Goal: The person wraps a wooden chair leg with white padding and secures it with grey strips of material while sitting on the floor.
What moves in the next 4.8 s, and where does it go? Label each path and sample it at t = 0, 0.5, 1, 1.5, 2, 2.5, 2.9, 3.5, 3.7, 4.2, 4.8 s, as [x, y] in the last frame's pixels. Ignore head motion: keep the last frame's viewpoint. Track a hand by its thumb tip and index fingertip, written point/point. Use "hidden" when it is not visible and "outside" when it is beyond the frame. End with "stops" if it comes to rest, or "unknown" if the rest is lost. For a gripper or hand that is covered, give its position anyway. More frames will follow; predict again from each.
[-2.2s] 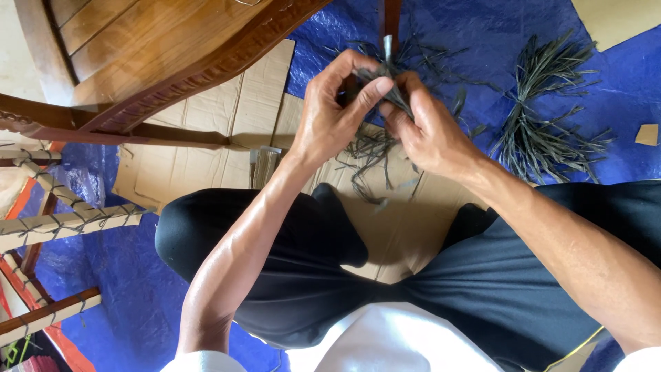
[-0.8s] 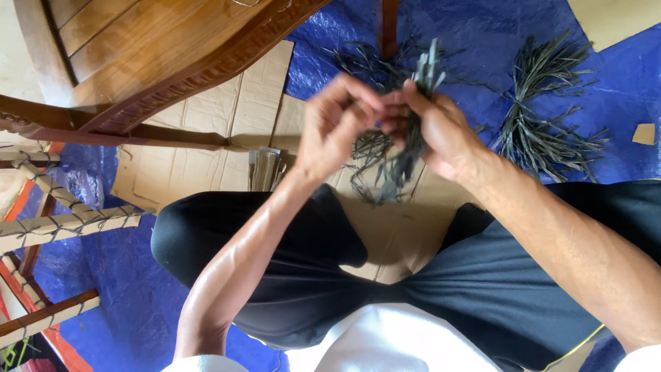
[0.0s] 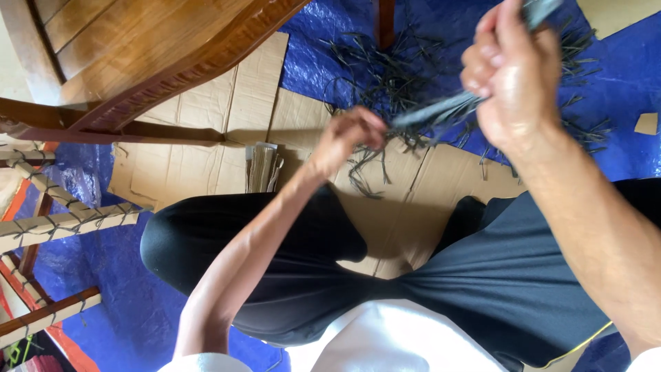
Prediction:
bundle of grey strips: [477, 93] [492, 88] [467, 90] [456, 99] [504, 70] [494, 78] [427, 121] [477, 80] [484, 86] [491, 89] [562, 74]
single grey strip: hidden [364, 166] [353, 94] [378, 94] [422, 73] hidden hidden hidden hidden hidden hidden
left hand: [368, 132]/[378, 127] [372, 177]/[363, 155] [352, 94]/[344, 82] [373, 106]/[369, 94] [359, 112]/[356, 101] [310, 92]/[305, 85] [363, 112]/[361, 100] [379, 130]/[378, 118] [366, 131]/[369, 119] [358, 175]/[347, 165] [358, 128]/[354, 115]
right hand: outside/[491, 40] outside/[506, 37] [449, 40]/[452, 88] [443, 44]/[421, 46] outside/[479, 17] [491, 14]/[498, 57] [431, 67]/[407, 78] [500, 11]/[465, 27] [521, 1]/[497, 41] [490, 12]/[504, 61] outside/[573, 69]

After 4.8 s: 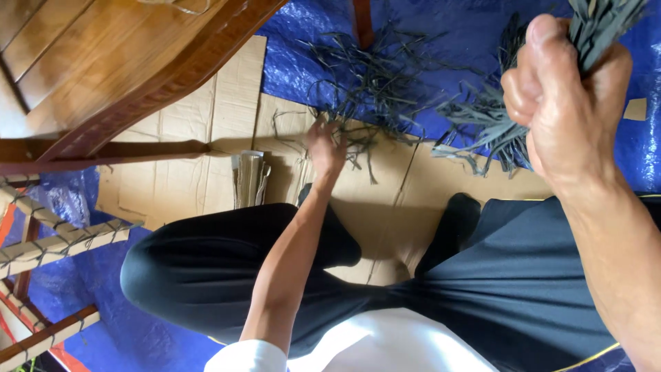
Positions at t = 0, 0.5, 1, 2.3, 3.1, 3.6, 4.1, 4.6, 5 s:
bundle of grey strips: [537, 103] [555, 71] [431, 125] [436, 115] [487, 71] [488, 75] [396, 127] [407, 113] [439, 90]
small bunch of grey strips: [336, 134] [340, 129] [313, 136] [354, 171] [355, 179] [322, 140] [324, 122] [345, 132] [350, 136]
left hand: [342, 136]/[337, 124] [343, 121]/[346, 115] [306, 122]/[315, 116] [347, 188]/[356, 195] [347, 183]/[343, 195] [316, 140]/[331, 134] [321, 131]/[335, 140] [344, 142]/[351, 153] [344, 144]/[351, 157]
right hand: [541, 26]/[549, 97] [551, 4]/[558, 62] [414, 81]/[397, 96] [440, 62]/[405, 72] outside/[473, 15] outside/[479, 35] [368, 122]/[367, 124] [384, 96]/[370, 103] [420, 60]/[408, 74]

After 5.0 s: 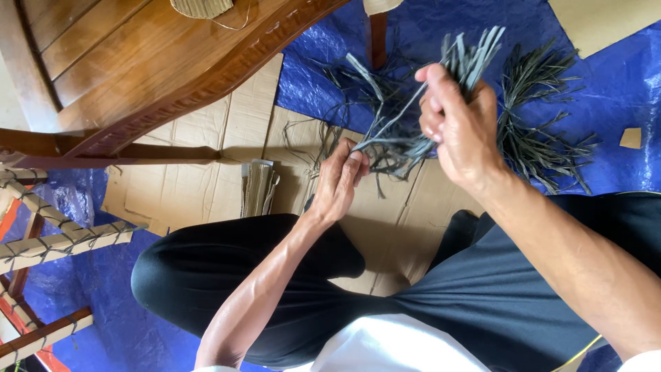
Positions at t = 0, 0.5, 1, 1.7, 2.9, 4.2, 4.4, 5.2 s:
bundle of grey strips: [449, 103] [503, 81] [450, 105] [476, 87] [412, 122] [515, 80] [475, 102] [444, 102]
small bunch of grey strips: [364, 143] [334, 130] [354, 141] [354, 154] [368, 165] hidden hidden hidden
single grey strip: hidden hidden hidden hidden hidden [348, 115] [353, 106] [411, 117]
left hand: [357, 151]/[363, 163] [327, 135]/[340, 142] [348, 150]/[356, 160] [331, 139]/[343, 146] [370, 157]/[371, 184] [354, 116]/[351, 107] [352, 103]/[357, 97] [385, 162]/[390, 158]
right hand: [433, 76]/[421, 89] [535, 27]/[514, 68] [434, 68]/[429, 86] [498, 28]/[480, 70] [395, 111]/[381, 129] [499, 46]/[503, 70] [467, 63]/[454, 92] [437, 76]/[409, 86]

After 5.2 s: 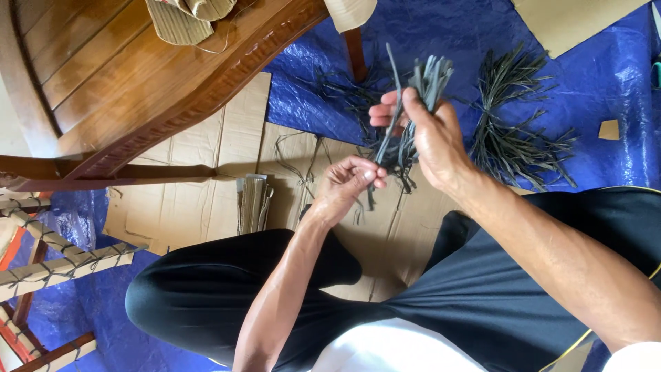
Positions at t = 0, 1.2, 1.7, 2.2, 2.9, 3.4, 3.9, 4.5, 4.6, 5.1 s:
bundle of grey strips: [418, 114] [480, 94] [473, 102] [395, 117] [490, 114] [595, 119] [610, 79] [583, 61] [560, 60] [445, 106]
loose pile of grey strips: [367, 105] [367, 105] [367, 105] [367, 105] [367, 105] [386, 100] [397, 139] [383, 165] stops
left hand: [370, 172]/[375, 168] [353, 201]/[351, 196] [349, 205]/[345, 208] [347, 157]/[350, 149] [472, 173]/[468, 159] [397, 116]/[396, 92] [414, 143]/[403, 118] [421, 76]/[397, 60] [418, 84]/[399, 69] [410, 127]/[419, 113]
right hand: [409, 90]/[385, 100] [455, 58]/[474, 67] [439, 66]/[455, 77] [385, 113]/[369, 118] [469, 62]/[478, 96] [658, 60]/[617, 113] [621, 53]/[607, 89] [573, 37]/[566, 69] [544, 30]/[529, 65] [455, 57]/[419, 67]

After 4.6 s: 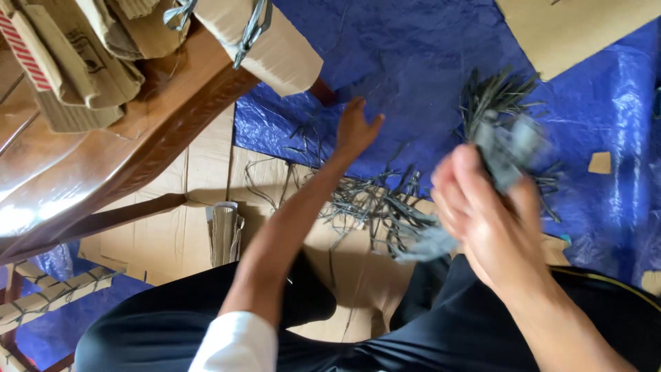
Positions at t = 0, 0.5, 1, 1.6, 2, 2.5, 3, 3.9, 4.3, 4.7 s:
bundle of grey strips: [480, 191] [378, 198] [401, 206] [445, 207] [440, 203] [341, 231] [333, 234] [415, 208] [444, 200] [426, 208]
single grey strip: hidden hidden hidden [312, 137] [309, 137] [268, 170] [273, 198] [339, 195] hidden hidden
left hand: [381, 120]/[362, 103] [334, 232]/[343, 216] [327, 224]/[343, 217] [332, 144]/[328, 130] [318, 141]/[310, 129] [268, 190]/[271, 175] [265, 212]/[280, 215] [316, 196]/[327, 200] [302, 195]/[300, 185] [320, 189]/[320, 174]
right hand: [462, 156]/[450, 188] [383, 152]/[348, 155] [404, 156]/[389, 182] [443, 168]/[427, 198] [431, 165]/[412, 196] [317, 215]/[318, 226] [308, 233]/[303, 224] [404, 171]/[393, 190] [459, 164]/[438, 188] [430, 164]/[415, 191]

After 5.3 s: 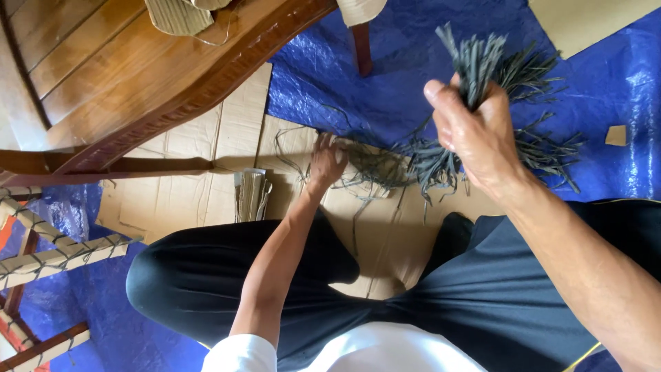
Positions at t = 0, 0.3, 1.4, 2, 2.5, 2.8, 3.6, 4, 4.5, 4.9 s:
bundle of grey strips: [463, 114] [462, 116] [477, 106] [491, 105] [475, 101] [464, 91] [613, 138] [592, 143] [567, 135] [506, 122]
loose pile of grey strips: [372, 168] [372, 168] [372, 168] [372, 168] [372, 168] [372, 168] [388, 161] [356, 153] [353, 141] [353, 141]
left hand: [346, 153]/[342, 140] [339, 162]/[333, 146] [394, 144]/[400, 134] [369, 124]/[355, 108] [374, 109]/[382, 94] [421, 141]/[431, 112] [408, 181]/[402, 154] [351, 155]/[350, 152] [348, 183]/[340, 172] [359, 152]/[357, 154]
right hand: [432, 86]/[458, 112] [425, 99]/[453, 124] [469, 70]/[457, 110] [489, 70]/[484, 112] [442, 79]/[445, 93] [432, 86]/[442, 98] outside outside [596, 39]/[578, 96] [475, 88]/[495, 121]

